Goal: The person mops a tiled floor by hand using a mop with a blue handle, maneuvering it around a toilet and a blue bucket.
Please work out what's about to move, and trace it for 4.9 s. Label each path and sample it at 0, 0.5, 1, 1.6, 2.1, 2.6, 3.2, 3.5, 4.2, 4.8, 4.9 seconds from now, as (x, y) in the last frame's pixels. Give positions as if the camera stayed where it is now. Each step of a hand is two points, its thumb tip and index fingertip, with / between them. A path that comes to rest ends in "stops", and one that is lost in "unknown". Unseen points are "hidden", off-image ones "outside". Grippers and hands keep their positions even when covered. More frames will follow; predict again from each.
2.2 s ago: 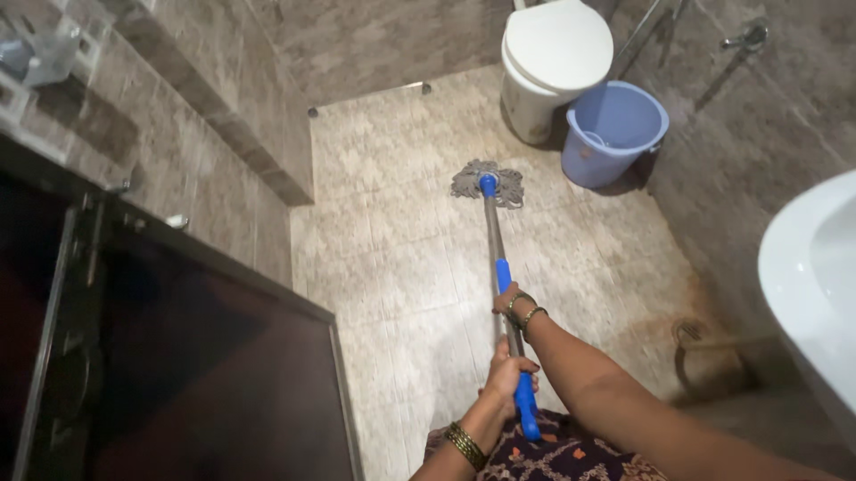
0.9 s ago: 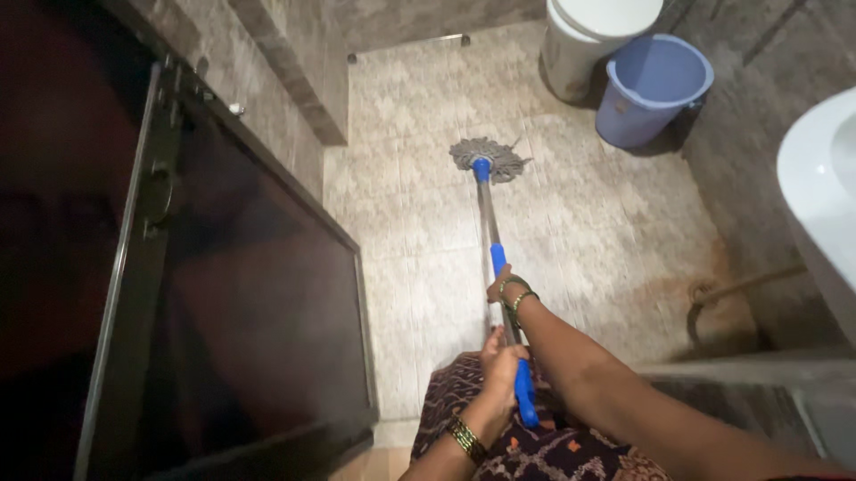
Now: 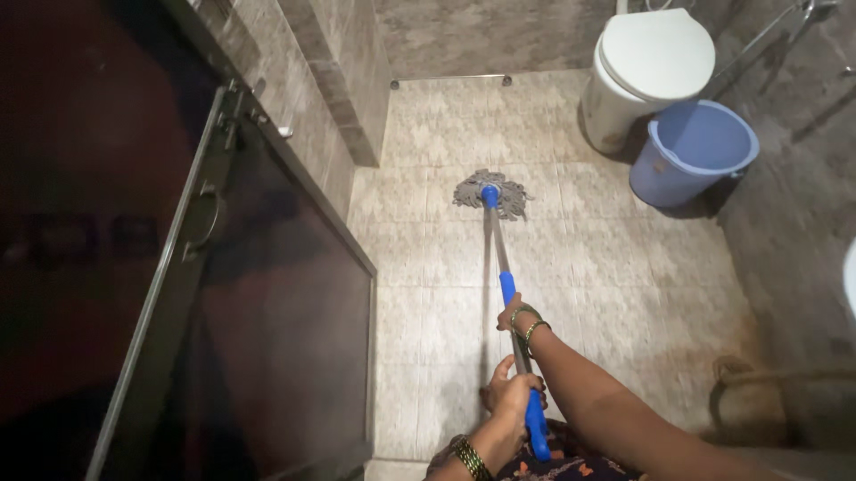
blue-handled string mop: (507, 281) (507, 239) (494, 253) (471, 328) (467, 322) (456, 253) (452, 232) (448, 254) (442, 313) (432, 267) (428, 254)
left hand: (537, 386)/(513, 356) (537, 333)/(514, 313) (520, 352)/(497, 331) (501, 446)/(479, 415) (510, 436)/(485, 406) (492, 343)/(475, 327) (487, 316)/(468, 304) (487, 342)/(466, 329) (496, 407)/(486, 393) (483, 347)/(465, 333) (480, 331)/(461, 317)
right hand: (495, 324)/(520, 299) (498, 287)/(523, 256) (484, 302)/(509, 267) (463, 374)/(487, 333) (465, 370)/(486, 324) (456, 302)/(475, 266) (455, 279)/(470, 243) (454, 303)/(468, 265) (456, 356)/(467, 312) (444, 312)/(453, 272) (439, 299)/(449, 261)

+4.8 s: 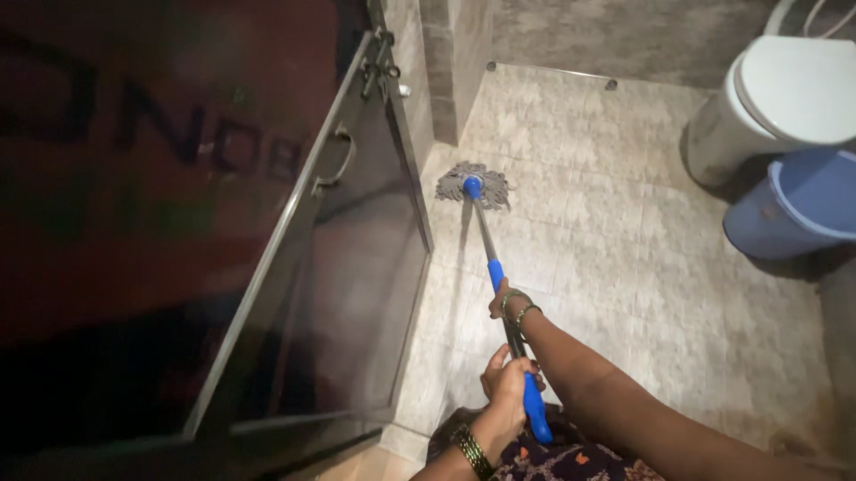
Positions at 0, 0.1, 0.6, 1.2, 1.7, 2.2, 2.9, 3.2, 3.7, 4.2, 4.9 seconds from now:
blue-handled string mop: (495, 267) (494, 253) (494, 218) (491, 272) (488, 322) (485, 303) (484, 241) (488, 251) (488, 335) (485, 401) (496, 347)
left hand: (529, 365)/(512, 344) (530, 348)/(511, 326) (527, 303)/(511, 290) (526, 370)/(505, 350) (524, 436)/(505, 410) (529, 414)/(508, 388) (526, 334)/(505, 315) (531, 346)/(511, 325) (516, 452)/(512, 432) outside (527, 477)/(511, 441)
right hand: (492, 315)/(511, 278) (491, 301)/(510, 266) (495, 267)/(509, 231) (489, 317)/(505, 278) (486, 361)/(504, 322) (488, 346)/(501, 313) (484, 289)/(498, 250) (485, 299)/(500, 260) (481, 372)/(501, 339) (475, 429)/(489, 405) (491, 390)/(510, 362)

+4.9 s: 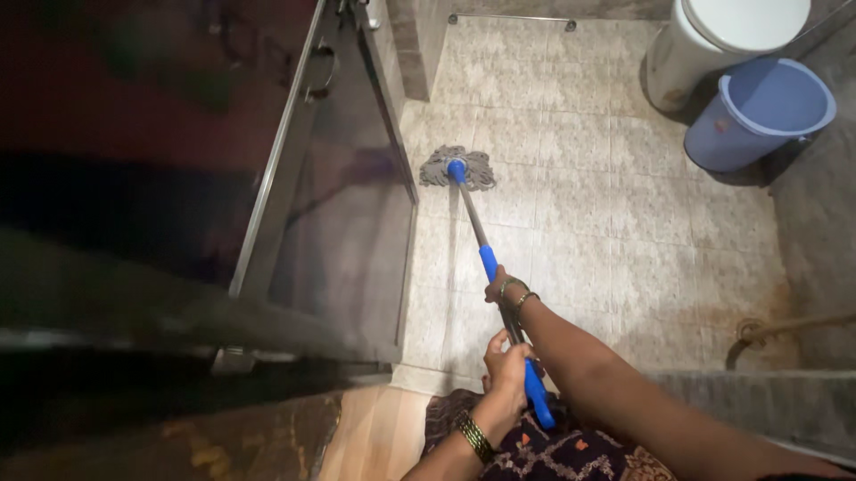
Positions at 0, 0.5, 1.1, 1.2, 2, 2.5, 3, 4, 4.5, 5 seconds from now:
blue-handled string mop: (487, 254) (488, 243) (494, 343) (496, 353) (508, 326) (509, 288) (509, 318) (508, 391) (512, 342) (509, 335)
left hand: (529, 350)/(511, 328) (525, 347)/(505, 324) (524, 471)/(504, 431) outside/(512, 465) (540, 452)/(523, 416) (540, 409)/(514, 376) (538, 450)/(516, 410) outside outside/(508, 440) (523, 478)/(503, 434)
right hand: (487, 297)/(500, 273) (487, 293)/(504, 266) (481, 380)/(504, 355) (481, 390)/(507, 365) (496, 366)/(519, 345) (499, 337)/(520, 314) (498, 361)/(521, 341) (488, 418)/(516, 402) (498, 384)/(522, 369) (495, 377)/(519, 356)

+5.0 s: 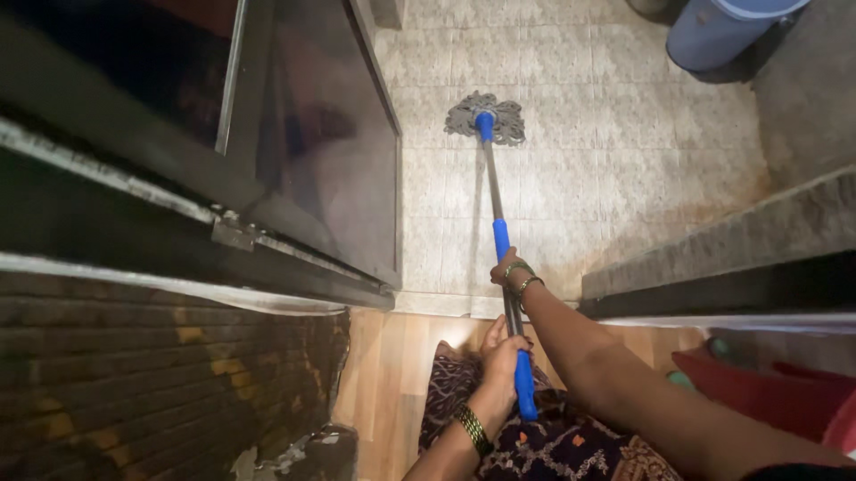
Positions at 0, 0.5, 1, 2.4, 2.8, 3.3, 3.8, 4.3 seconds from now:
blue-handled string mop: (500, 230) (488, 274) (484, 312) (479, 249) (484, 260) (482, 225) (482, 185) (498, 222)
left hand: (525, 346)/(504, 316) (513, 403)/(492, 370) (514, 445)/(496, 405) (521, 361)/(506, 330) (523, 368)/(512, 343) (517, 331)/(496, 303) (522, 283)/(500, 257) (539, 320)/(514, 291)
right hand: (492, 275)/(513, 254) (478, 315)/(502, 289) (477, 347)/(498, 318) (474, 291)/(493, 269) (479, 298)/(499, 279) (476, 270)/(496, 251) (477, 234)/(496, 217) (488, 263)/(499, 263)

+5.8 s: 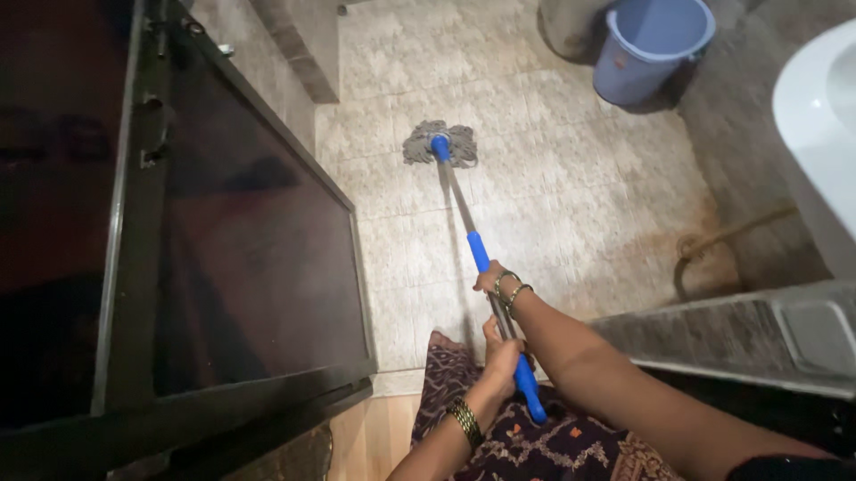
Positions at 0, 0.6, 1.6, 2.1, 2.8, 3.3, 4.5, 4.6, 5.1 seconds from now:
blue-handled string mop: (475, 240) (476, 292) (488, 252) (496, 201) (488, 266) (485, 285) (506, 177) (505, 186) (497, 261)
left hand: (522, 347)/(496, 315) (518, 402)/(500, 368) (516, 358)/(494, 325) (525, 294)/(504, 267) (510, 373)/(491, 335) (500, 400)/(485, 356) (517, 273)/(498, 242) (515, 283)/(497, 250) (497, 368)/(485, 327)
right hand: (473, 287)/(489, 275) (470, 326)/(481, 328) (476, 290)/(486, 294) (482, 243)/(493, 245) (476, 301)/(487, 302) (472, 315)/(481, 316) (490, 220)/(508, 215) (489, 229)/(505, 226) (480, 293)/(498, 290)

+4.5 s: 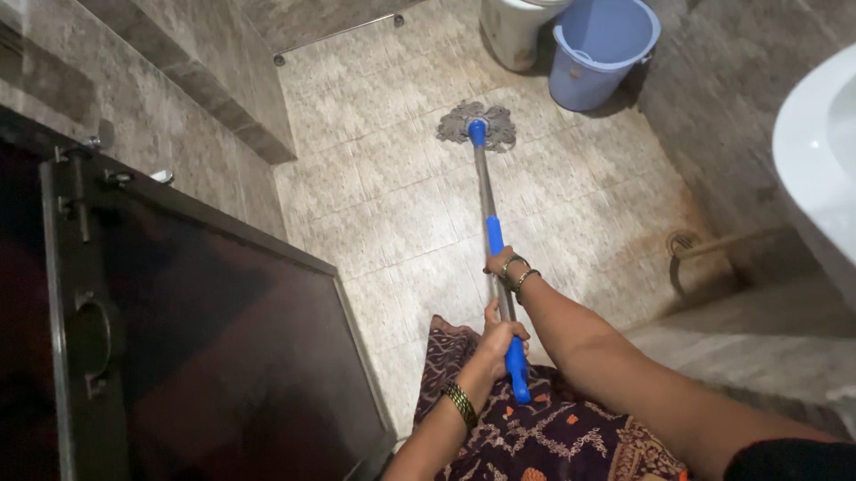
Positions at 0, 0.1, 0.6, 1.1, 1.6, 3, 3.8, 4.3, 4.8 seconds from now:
blue-handled string mop: (494, 226) (494, 236) (501, 321) (506, 332) (515, 238) (485, 334) (492, 245) (493, 225) (484, 287)
left hand: (524, 335)/(497, 298) (525, 347)/(498, 308) (524, 453)/(501, 401) (526, 470)/(501, 412) (542, 348)/(516, 310) (518, 466)/(492, 421) (533, 354)/(505, 324) (531, 330)/(505, 305) (523, 401)/(494, 367)
right hand: (483, 269)/(500, 259) (484, 278)/(500, 271) (486, 350)/(503, 341) (488, 364)/(500, 360) (502, 279)/(515, 276) (475, 369)/(492, 362) (486, 291)/(507, 276) (490, 273)/(510, 254) (477, 330)/(491, 321)

